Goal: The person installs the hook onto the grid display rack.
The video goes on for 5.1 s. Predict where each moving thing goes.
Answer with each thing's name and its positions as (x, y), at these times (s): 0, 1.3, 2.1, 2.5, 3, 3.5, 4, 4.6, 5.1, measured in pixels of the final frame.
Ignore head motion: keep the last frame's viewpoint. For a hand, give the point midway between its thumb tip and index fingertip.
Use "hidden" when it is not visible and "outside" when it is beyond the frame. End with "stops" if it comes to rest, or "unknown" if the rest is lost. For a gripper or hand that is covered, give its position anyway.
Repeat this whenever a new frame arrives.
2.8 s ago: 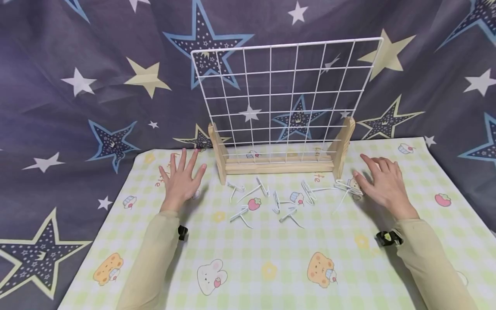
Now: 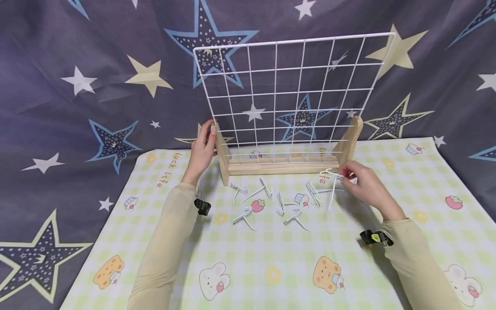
white wire hook: (332, 178) (303, 151) (293, 130) (288, 125) (288, 121) (283, 125) stops
right hand: (334, 176) (304, 148) (295, 131) (288, 128) (286, 124) (284, 134) (288, 146) (293, 157) (298, 165)

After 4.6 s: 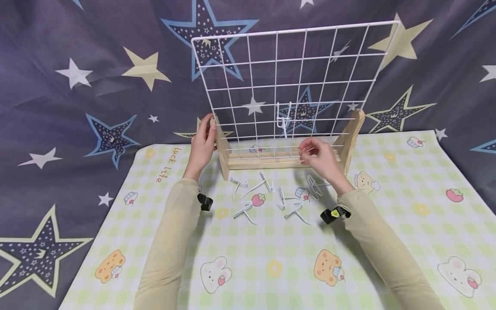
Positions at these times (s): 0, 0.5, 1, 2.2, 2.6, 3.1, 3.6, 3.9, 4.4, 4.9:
white wire hook: (315, 186) (315, 186) (315, 186) (310, 188) (306, 186) (305, 185) (305, 187) (304, 187) (305, 184) (305, 173)
right hand: (294, 152) (298, 160) (301, 167) (304, 181) (303, 182) (302, 182) (303, 185) (304, 184) (304, 180) (306, 171)

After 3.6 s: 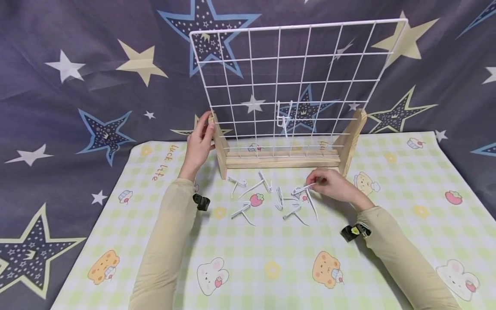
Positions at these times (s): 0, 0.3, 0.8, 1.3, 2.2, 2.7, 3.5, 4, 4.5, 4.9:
white wire hook: (306, 189) (306, 189) (306, 186) (306, 175) (327, 136) (325, 118) (317, 81) (319, 71) (321, 78) (313, 79)
right hand: (303, 185) (304, 185) (304, 181) (306, 171) (327, 136) (325, 119) (318, 81) (318, 75) (318, 82) (314, 94)

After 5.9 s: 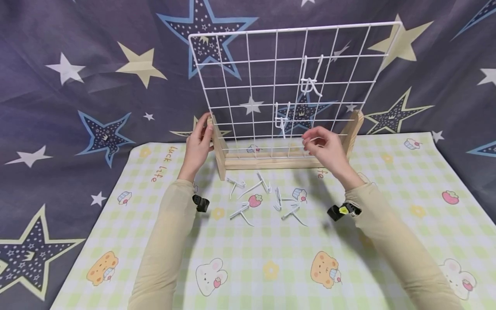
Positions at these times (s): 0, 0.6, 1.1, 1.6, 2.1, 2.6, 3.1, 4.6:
white wire hook: (280, 199) (280, 199) (279, 200) (283, 195) (285, 185) (291, 176) (286, 176) (299, 161)
right hand: (298, 141) (279, 174) (273, 193) (276, 190) (282, 179) (290, 171) (284, 174) (298, 161)

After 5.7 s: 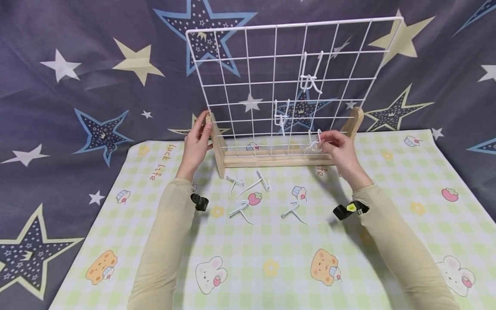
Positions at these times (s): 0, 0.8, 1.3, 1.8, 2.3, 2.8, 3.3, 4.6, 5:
white wire hook: (315, 142) (329, 119) (332, 110) (327, 111) stops
right hand: (312, 142) (327, 120) (329, 110) (324, 111) (319, 119) (317, 126) (316, 139) (297, 181) (296, 200)

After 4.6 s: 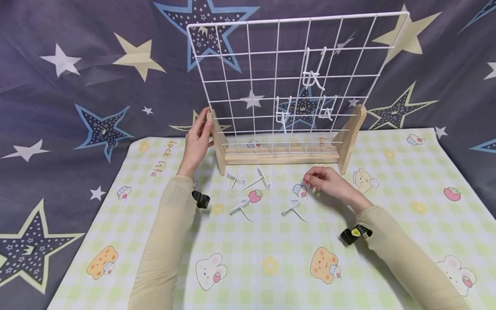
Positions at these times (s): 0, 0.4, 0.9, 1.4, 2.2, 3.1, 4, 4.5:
white wire hook: (292, 209) (292, 209) (292, 206) (292, 206) (295, 194) (299, 176) (311, 161) (319, 154)
right hand: (298, 179) (297, 198) (292, 206) (294, 207) (294, 187) (301, 179) (312, 167) (319, 159)

